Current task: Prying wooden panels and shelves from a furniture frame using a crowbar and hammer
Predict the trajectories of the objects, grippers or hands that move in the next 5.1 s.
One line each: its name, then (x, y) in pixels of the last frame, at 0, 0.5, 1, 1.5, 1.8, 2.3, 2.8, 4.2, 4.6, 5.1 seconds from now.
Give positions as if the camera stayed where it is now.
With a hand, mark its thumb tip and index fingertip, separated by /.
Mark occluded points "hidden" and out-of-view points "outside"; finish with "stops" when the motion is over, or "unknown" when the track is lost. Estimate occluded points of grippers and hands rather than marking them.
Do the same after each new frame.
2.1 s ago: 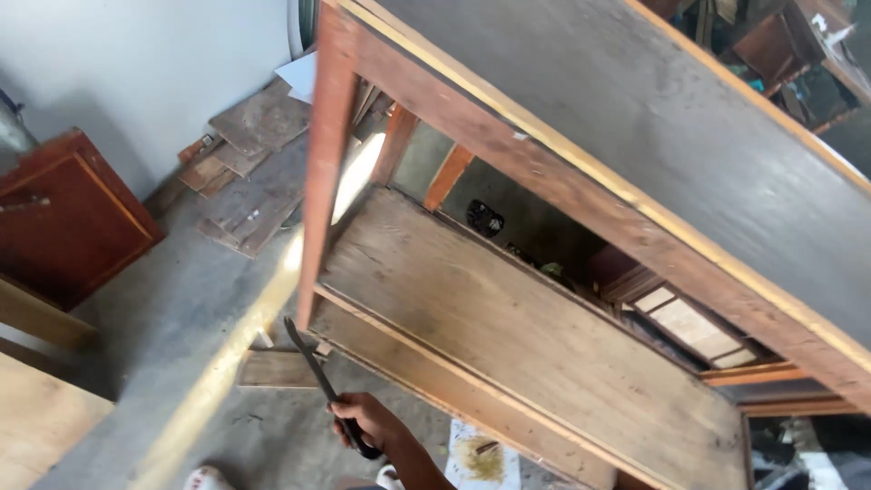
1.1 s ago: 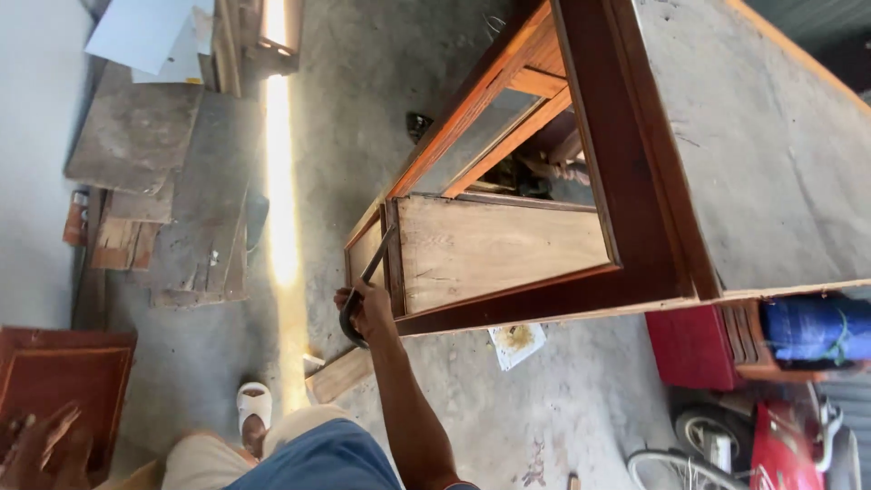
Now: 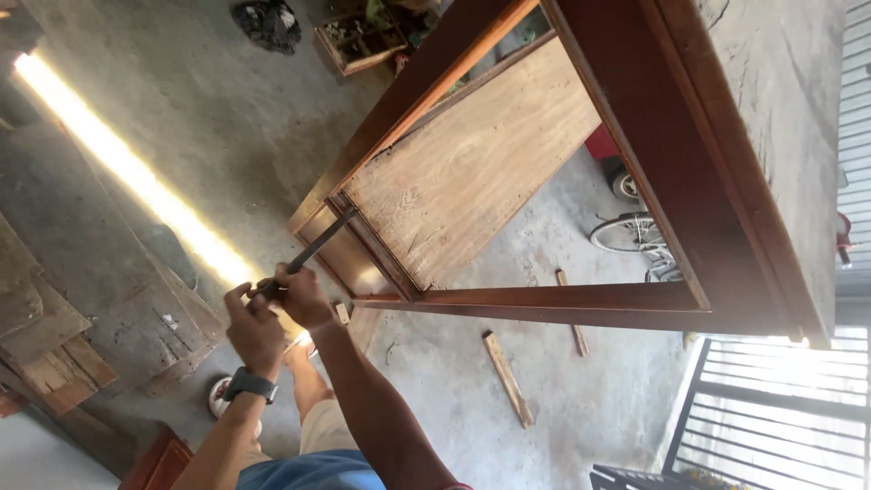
black metal crowbar: (297, 261) (297, 274) (307, 327) (350, 331) (379, 320) (365, 332) (362, 314) (505, 415) (530, 402) (506, 352)
left hand: (254, 296)/(247, 286) (256, 316)/(264, 320) (259, 359)/(261, 376) (345, 346)/(345, 336) (389, 326)/(386, 315) (363, 350)/(365, 341) (355, 321)/(359, 313) (454, 332)/(449, 324) (407, 283)/(406, 289) (395, 278)/(391, 298)
right hand: (268, 265)/(270, 267) (307, 285)/(307, 282) (333, 304)/(321, 305) (374, 303)/(364, 308) (386, 295)/(387, 299) (380, 306)/(372, 310) (370, 296)/(369, 297) (501, 408)/(498, 419) (536, 412)/(524, 410) (517, 371)/(506, 359)

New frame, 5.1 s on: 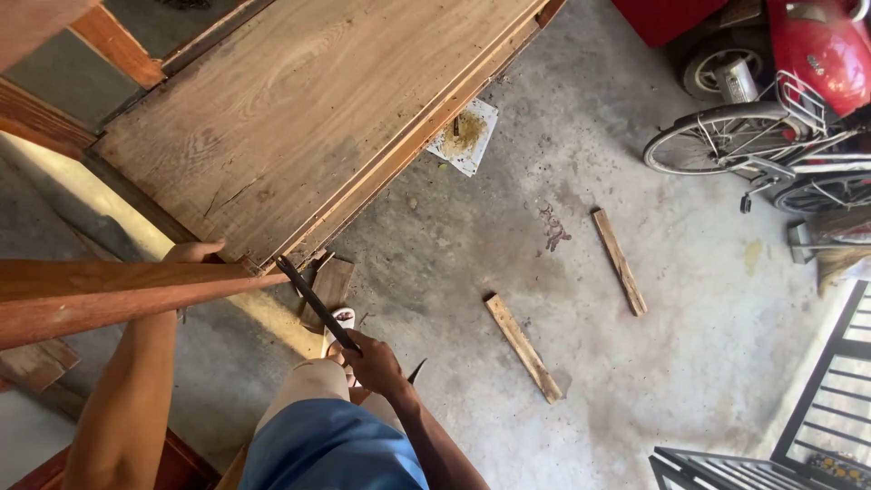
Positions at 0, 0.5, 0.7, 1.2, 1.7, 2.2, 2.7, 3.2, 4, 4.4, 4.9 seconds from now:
black metal crowbar: (333, 324) (340, 318) (344, 316) (398, 280) (424, 264) (487, 240) (519, 227) (463, 230) (442, 197) (404, 218) (391, 223)
left hand: (218, 240)/(205, 265) (200, 259)/(192, 265) (197, 276)/(193, 276) (283, 288)/(266, 273) (270, 223)/(215, 214) (342, 248)/(342, 249) (312, 252)/(323, 255) (275, 234)/(261, 225) (269, 225)/(251, 224) (261, 220)/(244, 219) (247, 233)/(234, 238)
right hand: (343, 350)/(341, 333) (351, 343)/(344, 321) (356, 337)/(349, 315) (406, 293)/(400, 278) (442, 283)/(427, 270) (498, 252)/(496, 260) (529, 234)/(526, 244) (476, 240)/(472, 245) (462, 214)/(446, 192) (428, 227)/(405, 212) (412, 229)/(390, 216)

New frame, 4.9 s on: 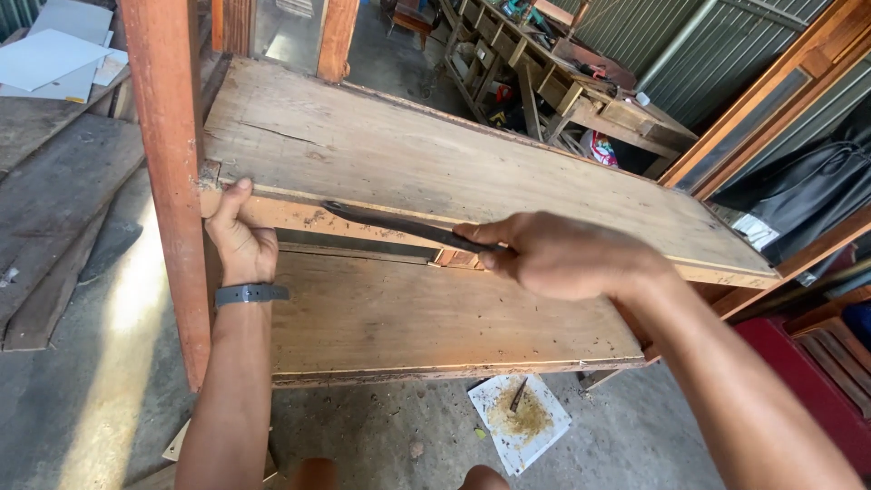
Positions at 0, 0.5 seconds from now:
black metal crowbar: (456, 241) (421, 292)
right hand: (490, 262)/(458, 245) (452, 342)/(439, 284)

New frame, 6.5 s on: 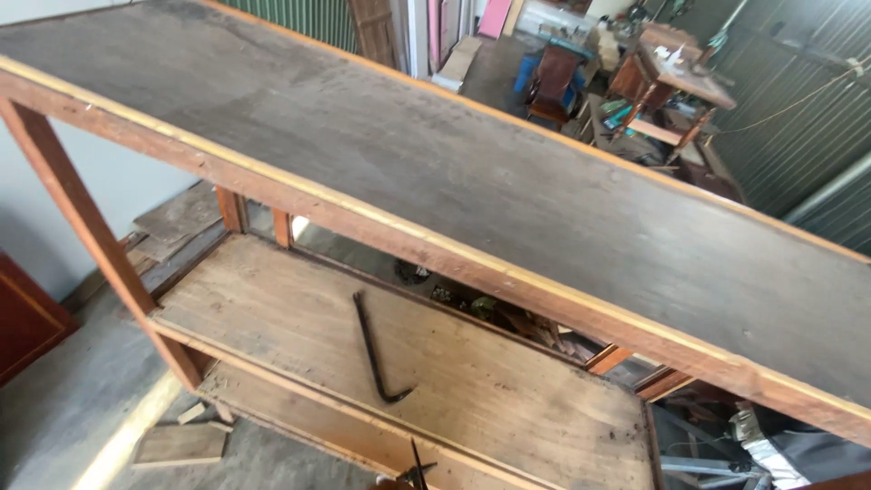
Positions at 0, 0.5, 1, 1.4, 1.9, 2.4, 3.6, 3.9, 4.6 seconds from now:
long-handled hammer: hidden hidden outside outside outside (173, 483) (215, 442) (217, 452) (214, 456)
wooden-handled chisel: hidden hidden outside outside (57, 343) (189, 305) (244, 339) (240, 345) (256, 352)

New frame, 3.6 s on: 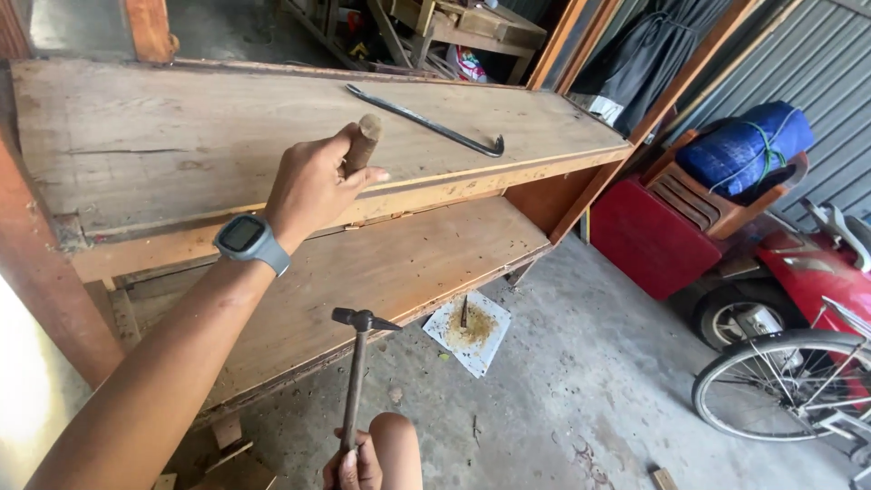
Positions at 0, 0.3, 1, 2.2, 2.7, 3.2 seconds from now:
long-handled hammer: (354, 395) (382, 390) (398, 381) (505, 304) (555, 374) (461, 321)
wooden-handled chisel: (357, 155) (367, 160) (390, 164) (403, 191) (397, 202) (394, 206)
left hand: (384, 176)/(360, 150) (388, 174)/(367, 145) (399, 182)/(404, 147) (397, 210)/(422, 184) (395, 212)/(416, 194) (393, 213)/(410, 197)
right hand: (348, 451)/(334, 437) (367, 443)/(350, 431) (392, 429)/(368, 420) (491, 325)/(534, 284) (511, 361)/(570, 343) (455, 333)/(479, 287)

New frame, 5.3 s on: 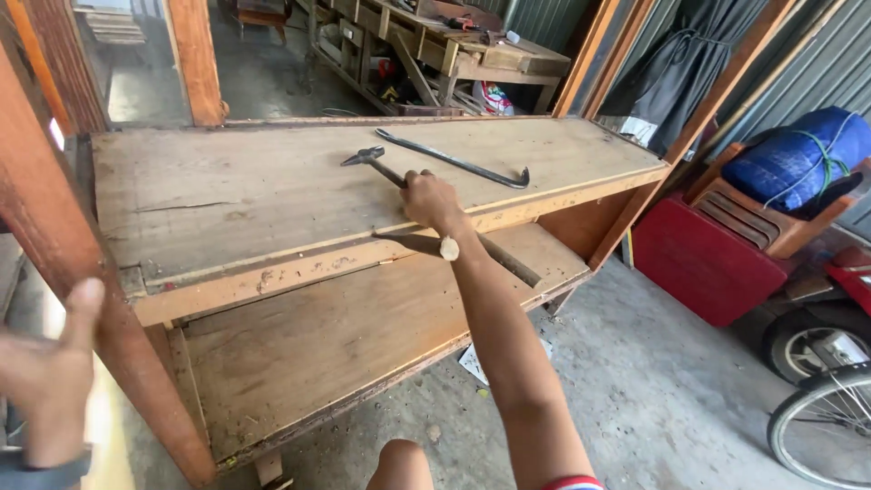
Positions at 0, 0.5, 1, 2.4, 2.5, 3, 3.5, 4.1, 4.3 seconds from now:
long-handled hammer: (438, 211) (416, 206) (416, 206) (416, 206) (416, 206) (416, 206) (416, 206) (446, 211) (509, 264)
wooden-handled chisel: (416, 244) (416, 244) (410, 252) (426, 258) (430, 284) (418, 295) (412, 285) (420, 252) (424, 282)
left hand: (102, 284)/(28, 314) (120, 267)/(104, 263) (123, 283)/(118, 280) (320, 292)/(330, 255) (376, 313)/(400, 279) (451, 349)/(472, 336) (452, 316)/(463, 297) (463, 262)/(454, 250) (454, 269)/(442, 276)
right hand: (405, 192)/(409, 191) (422, 133)/(380, 160) (424, 262)/(394, 238) (430, 255)/(417, 263) (438, 276)/(416, 266) (432, 290)/(416, 279) (449, 263)/(445, 246) (462, 262)/(459, 246) (503, 291)/(489, 274)

